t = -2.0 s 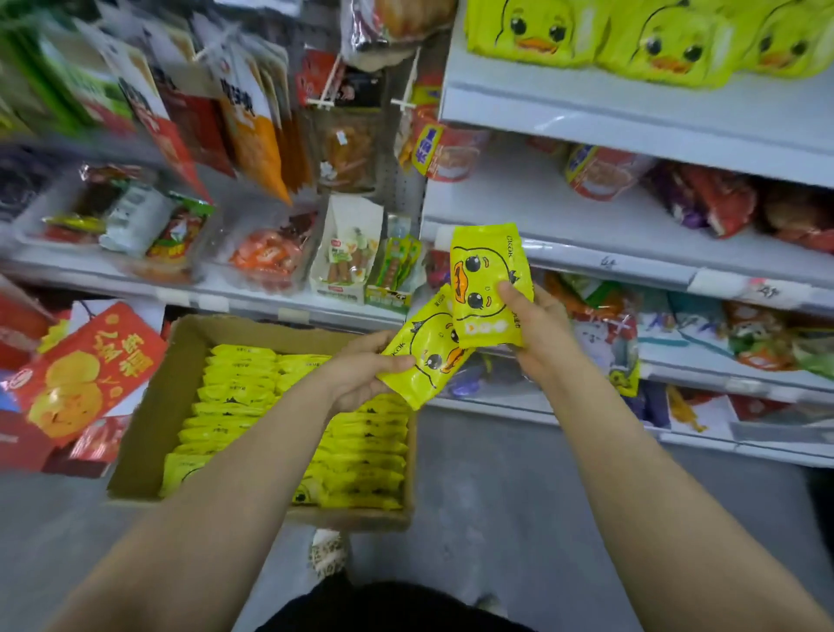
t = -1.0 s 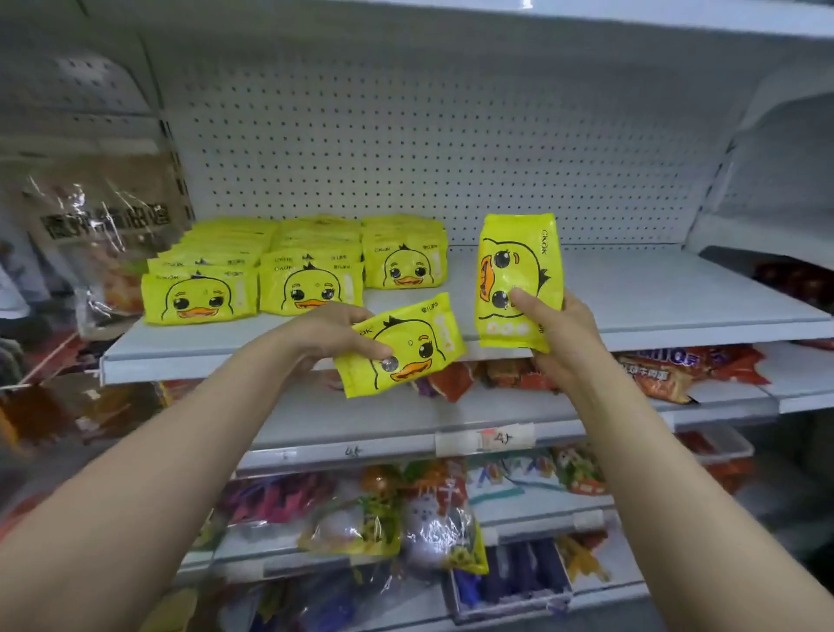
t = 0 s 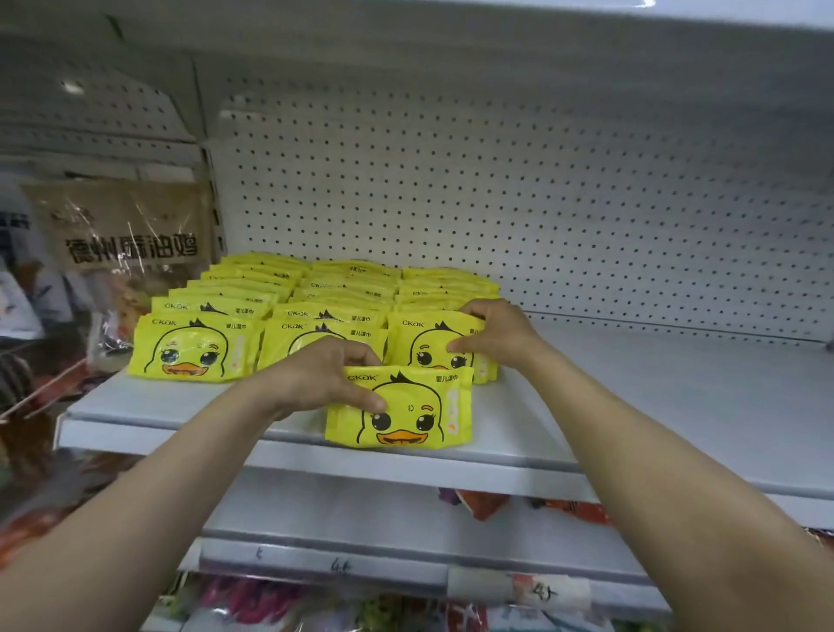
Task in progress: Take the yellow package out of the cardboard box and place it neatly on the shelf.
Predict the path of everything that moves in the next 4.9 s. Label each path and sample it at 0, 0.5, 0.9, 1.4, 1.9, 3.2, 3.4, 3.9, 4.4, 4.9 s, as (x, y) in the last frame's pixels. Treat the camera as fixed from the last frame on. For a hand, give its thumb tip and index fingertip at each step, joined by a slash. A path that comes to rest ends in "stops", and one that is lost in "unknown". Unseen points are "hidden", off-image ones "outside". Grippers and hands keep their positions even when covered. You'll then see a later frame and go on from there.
yellow duck wipes pack: (439, 344) (430, 327) (430, 327) (430, 327) hidden hidden hidden hidden hidden hidden
yellow duck wipes pack: (400, 407) (420, 388) (442, 364) (444, 359) stops
left hand: (386, 409)/(381, 385) (410, 380)/(404, 355) (380, 363)/(374, 320) (378, 373)/(370, 321) (376, 372)/(365, 318) outside outside outside outside outside
right hand: (445, 351)/(454, 323) (422, 341)/(425, 325) (446, 361)/(451, 339) (447, 355)/(454, 329) (450, 354)/(466, 318) outside outside outside outside outside

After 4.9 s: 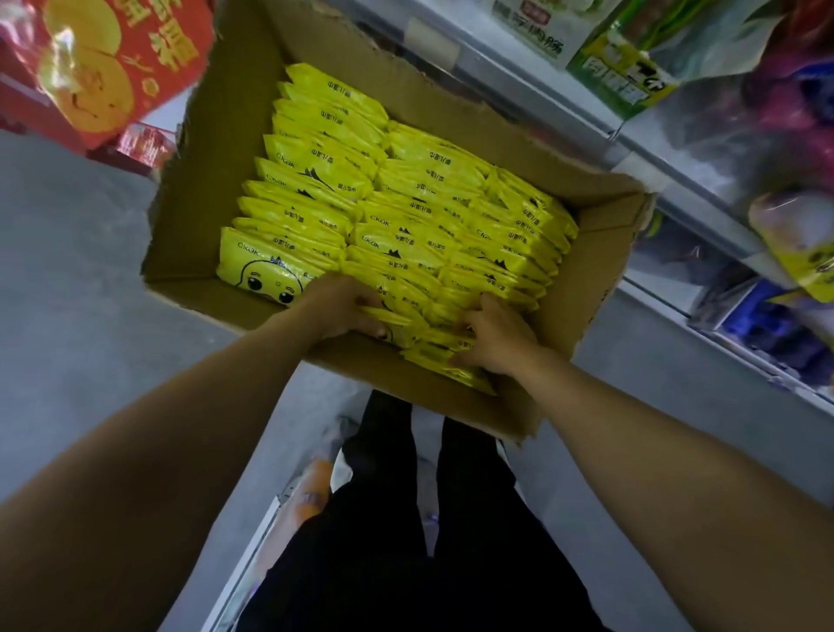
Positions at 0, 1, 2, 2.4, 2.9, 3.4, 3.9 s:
yellow duck wipes pack: (388, 326) (441, 332) hidden hidden hidden hidden hidden
yellow duck wipes pack: (450, 341) (552, 283) hidden hidden hidden hidden hidden
left hand: (388, 333)/(380, 309) (440, 242)/(426, 257) unknown
right hand: (449, 366)/(461, 334) (620, 260)/(602, 268) unknown

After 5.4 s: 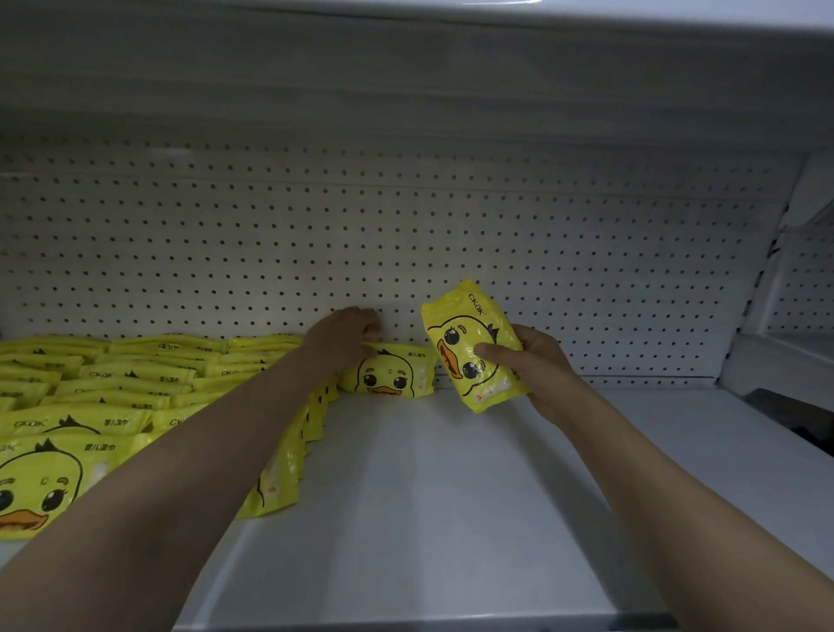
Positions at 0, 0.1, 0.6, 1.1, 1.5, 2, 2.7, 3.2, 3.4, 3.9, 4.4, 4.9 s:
yellow duck wipes pack: (387, 370) (361, 361) (361, 361) hidden hidden hidden hidden hidden hidden hidden hidden hidden
yellow duck wipes pack: (473, 345) (463, 346) (396, 384) (388, 376) stops
left hand: (374, 351)/(375, 331) (371, 341)/(364, 323) (324, 371)/(312, 357) (324, 368)/(312, 359) (320, 360)/(304, 363) (169, 393)/(157, 343) unknown
right hand: (476, 353)/(479, 338) (465, 352)/(469, 336) (393, 389)/(396, 370) (392, 375)/(393, 337) (390, 364)/(401, 329) (250, 366)/(266, 313) unknown

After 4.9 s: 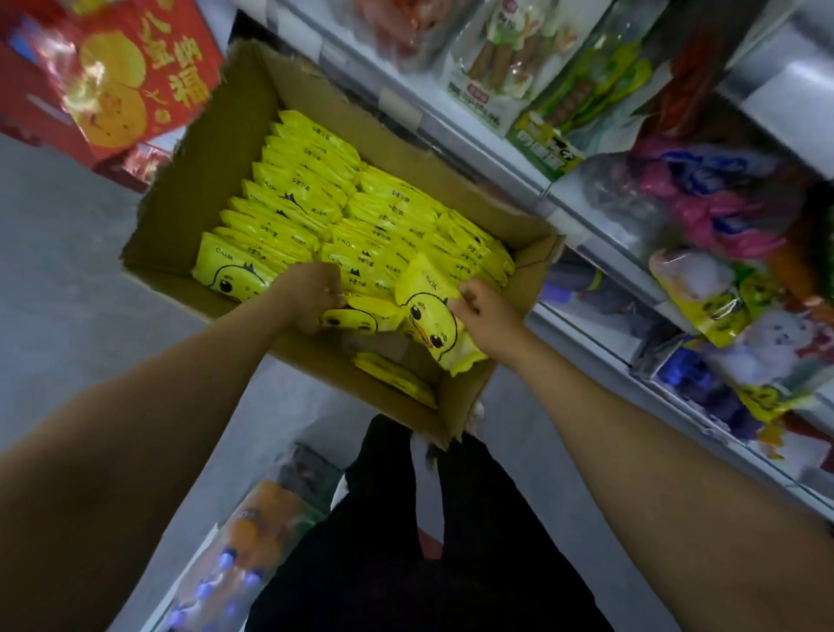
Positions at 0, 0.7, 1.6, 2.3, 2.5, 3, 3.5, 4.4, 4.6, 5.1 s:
yellow duck wipes pack: (439, 314) outside hidden hidden hidden hidden hidden hidden hidden hidden
yellow duck wipes pack: (361, 314) outside hidden hidden hidden hidden hidden hidden hidden hidden
left hand: (342, 304)/(335, 296) outside/(811, 446) unknown
right hand: (448, 300)/(457, 302) outside unknown

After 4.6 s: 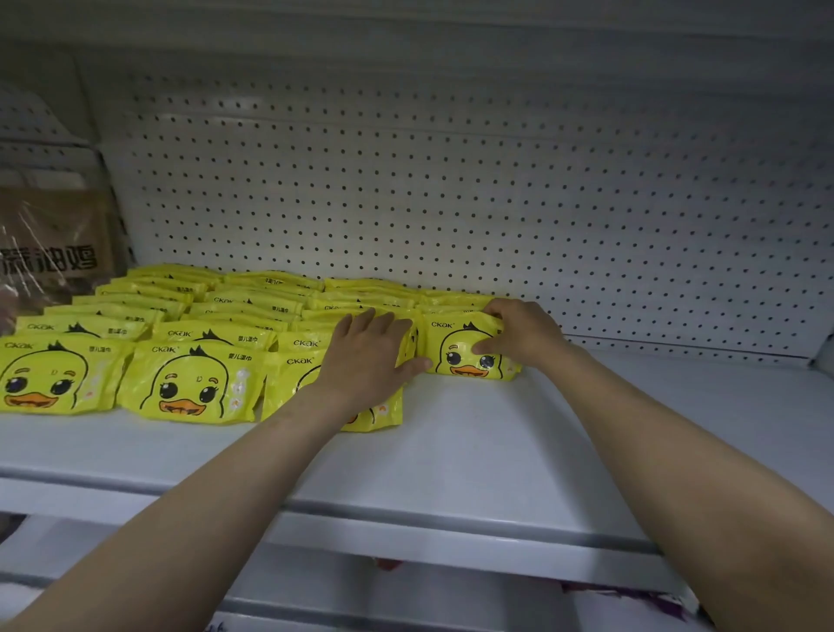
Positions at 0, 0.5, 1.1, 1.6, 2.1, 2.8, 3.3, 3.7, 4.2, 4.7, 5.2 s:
left hand: (432, 358)/(405, 319) (427, 354)/(405, 318) (325, 344)/(316, 292) outside unknown
right hand: (471, 351)/(479, 318) (477, 352)/(496, 315) (382, 317)/(402, 278) outside outside outside outside outside outside outside outside

